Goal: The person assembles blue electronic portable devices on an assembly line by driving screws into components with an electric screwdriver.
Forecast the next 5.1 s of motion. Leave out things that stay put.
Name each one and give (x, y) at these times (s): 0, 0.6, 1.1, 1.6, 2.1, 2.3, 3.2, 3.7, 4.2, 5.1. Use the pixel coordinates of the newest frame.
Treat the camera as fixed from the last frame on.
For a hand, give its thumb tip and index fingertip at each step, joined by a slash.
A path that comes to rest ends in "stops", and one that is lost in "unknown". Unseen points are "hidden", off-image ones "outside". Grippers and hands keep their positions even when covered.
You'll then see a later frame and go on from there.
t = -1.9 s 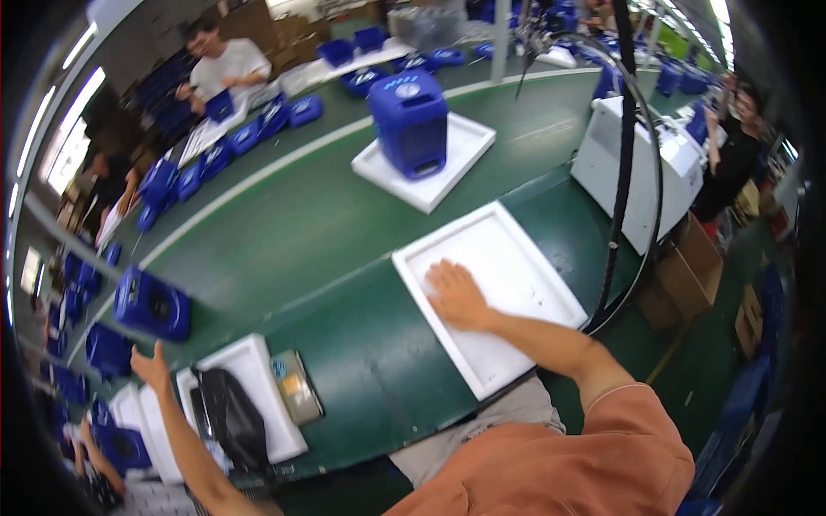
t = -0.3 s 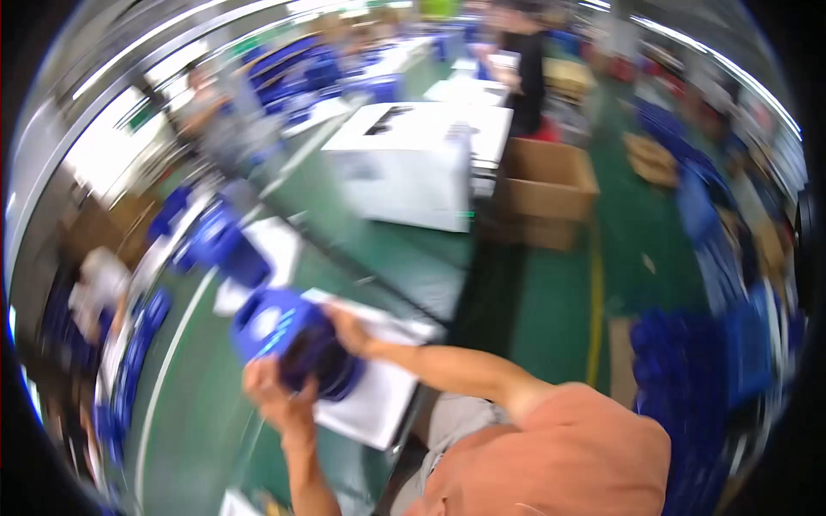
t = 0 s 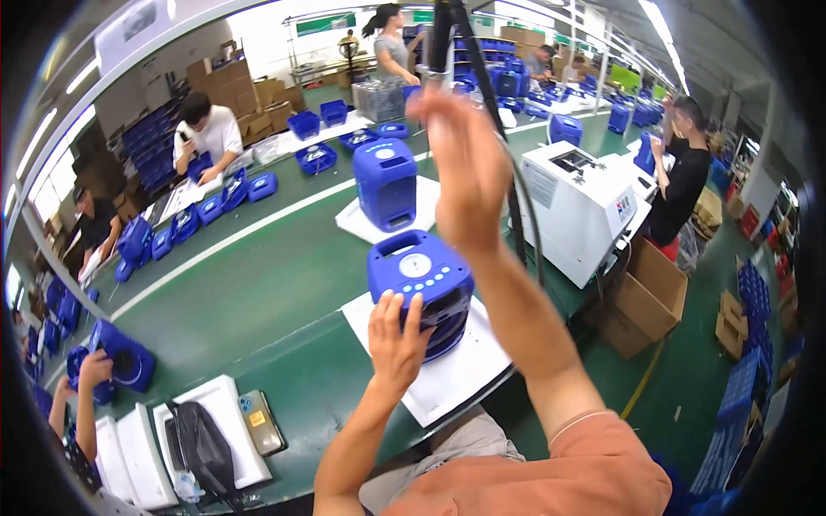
blue portable speaker: (421, 292) (423, 289) (438, 288) (432, 288) (432, 286) (434, 283) (435, 291) (436, 289) (440, 291) (434, 293)
hanging electric screwdriver: (438, 64) (447, 88) (433, 141) (388, 183) (390, 195) (385, 201) (437, 151) (435, 165) (426, 181) (433, 161)
left hand: (428, 330)/(419, 296) (437, 320)/(393, 294) (414, 289)/(371, 271) (412, 282)/(370, 270) (417, 283)/(373, 270) (411, 280)/(366, 267) (396, 265)/(375, 256) (398, 265)/(378, 256) (401, 252)/(385, 246) (414, 301)/(396, 293)
right hand: (437, 117)/(429, 99) (445, 21)/(473, 21) (433, 11)/(423, 22) (382, 49)/(379, 61) (383, 71)/(380, 78) (365, 83)/(359, 89) (429, 36)/(443, 44) (422, 53)/(427, 79) (413, 78)/(424, 75) (429, 39)/(439, 47)

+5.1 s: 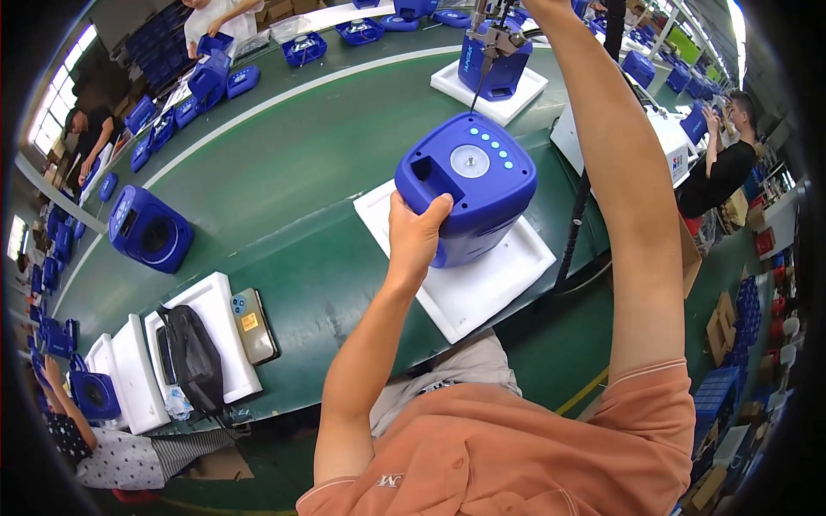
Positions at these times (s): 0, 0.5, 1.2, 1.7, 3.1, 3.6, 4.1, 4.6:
blue portable speaker: (466, 187) (462, 181) (476, 185) (470, 183) (430, 209) (215, 219) (247, 116) (305, 130)
blue portable speaker: (150, 230) (150, 230) (150, 230) (150, 230) (150, 230) (150, 230) (150, 230) (173, 206)
hanging electric screwdriver: (498, 32) (492, 46) (524, 60) (552, 55) (549, 64) hidden hidden hidden
left hand: (445, 193)/(422, 180) (449, 194)/(421, 179) (456, 202)/(417, 177) (487, 218)/(457, 196) (425, 279)/(405, 252) (338, 206)/(311, 192) (304, 129)/(294, 91) (196, 200)/(169, 176)

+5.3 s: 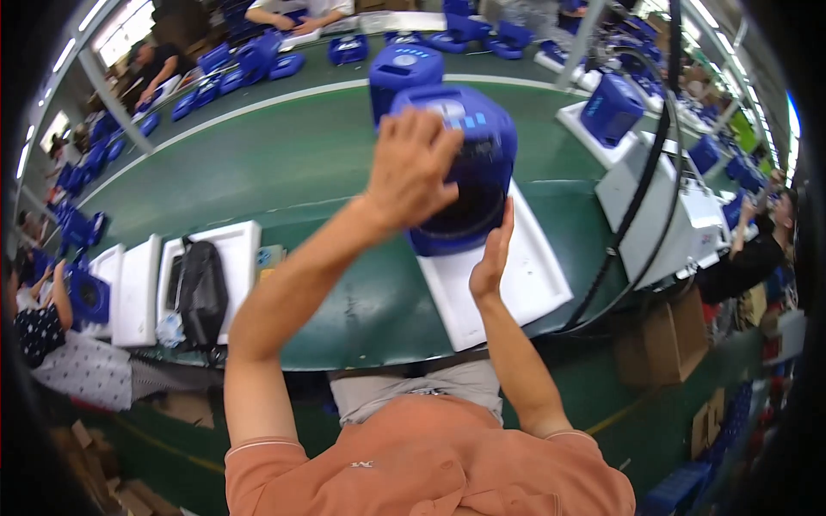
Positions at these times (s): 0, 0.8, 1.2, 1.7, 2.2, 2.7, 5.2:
blue portable speaker: (454, 168) (495, 203) (500, 202) (502, 198) (502, 195) (502, 197) (479, 200)
hanging electric screwdriver: hidden (586, 31) (593, 55) (507, 63) (502, 72) (482, 88) (580, 92)
left hand: (449, 180)/(458, 138) (448, 282)/(428, 242) (508, 222)/(480, 156) (511, 227)/(484, 183) (511, 229)/(485, 183) (506, 232)/(480, 185) (443, 175)/(423, 159)
right hand: (495, 228)/(510, 198) outside outside outside outside outside outside

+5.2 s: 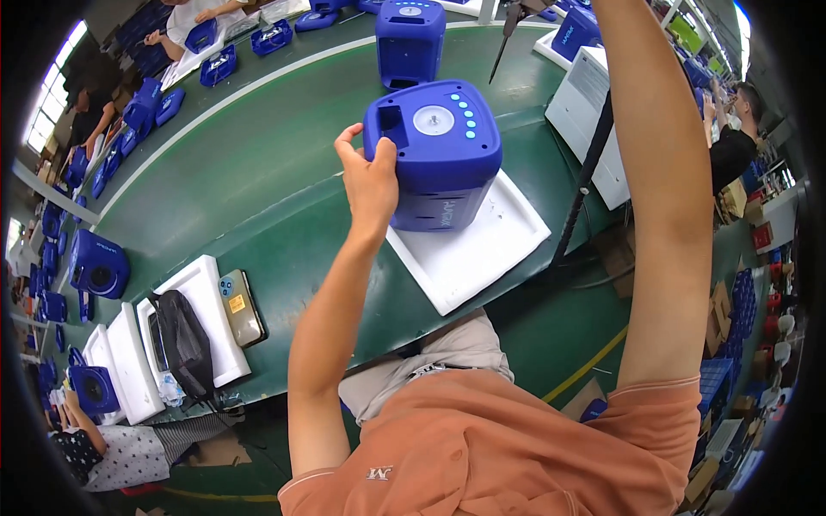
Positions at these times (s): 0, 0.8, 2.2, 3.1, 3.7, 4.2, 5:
blue portable speaker: (434, 155) (434, 151) (455, 148) (441, 155) (317, 101) (357, 66) (378, 61)
blue portable speaker: (98, 264) (98, 264) (98, 264) (98, 264) (98, 264) (98, 264) (118, 223)
hanging electric screwdriver: (520, 13) (478, 29) (551, 45) (550, 42) hidden hidden hidden
left hand: (385, 140)/(359, 129) (389, 142)/(366, 132) (471, 183)/(437, 157) (440, 214)/(411, 185) (341, 155)/(313, 143) (323, 92)/(317, 58) (126, 206)/(122, 198)

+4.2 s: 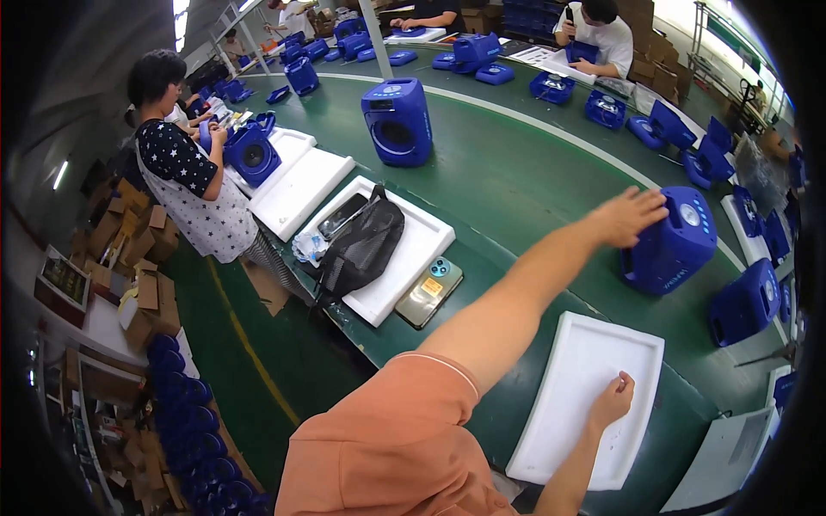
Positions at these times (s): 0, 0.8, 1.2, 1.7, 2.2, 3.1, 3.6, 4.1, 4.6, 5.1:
blue portable speaker: (669, 241) (683, 256) stops
blue portable speaker: (398, 123) (398, 119) (494, 191) (624, 361) (611, 362) (626, 377) (631, 380) (633, 385) (628, 380) (627, 378)
hanging electric screwdriver: hidden hidden hidden hidden hidden (767, 279) (726, 294) (703, 297) (714, 332) (725, 367)
left hand: (631, 229)/(652, 199) (413, 113)/(417, 104) (463, 145)/(487, 94) (628, 434)/(666, 423) (523, 390)/(537, 354) (629, 350)/(627, 298) (633, 355)/(630, 301) (634, 360)/(630, 303) (635, 354)/(624, 300) (639, 344)/(627, 293)
right hand: (617, 377)/(619, 371) (607, 378)/(615, 369) (586, 367)/(599, 360) (644, 412)/(643, 396) unknown

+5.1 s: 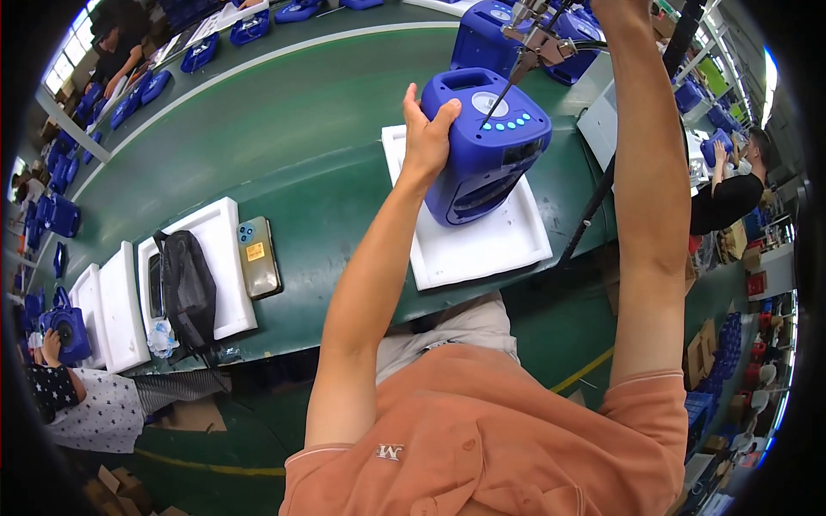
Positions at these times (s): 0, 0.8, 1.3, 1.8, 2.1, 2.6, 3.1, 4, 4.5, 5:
blue portable speaker: (483, 144) (479, 144) (480, 148) (481, 147) (484, 147) (476, 150) (471, 145) (468, 147) (468, 149) (446, 127)
hanging electric screwdriver: (545, 36) (505, 62) (539, 26) (544, 12) (535, 22) (539, 19) (584, 38) (571, 59) (585, 46) outside
left hand: (456, 98)/(411, 87) (449, 101)/(406, 89) (452, 104)/(410, 94) (453, 105)/(411, 94) (456, 107)/(413, 94) (450, 107)/(408, 93) (447, 100)/(406, 90) (442, 102)/(405, 93) (456, 130)/(407, 92) (436, 120)/(420, 59)

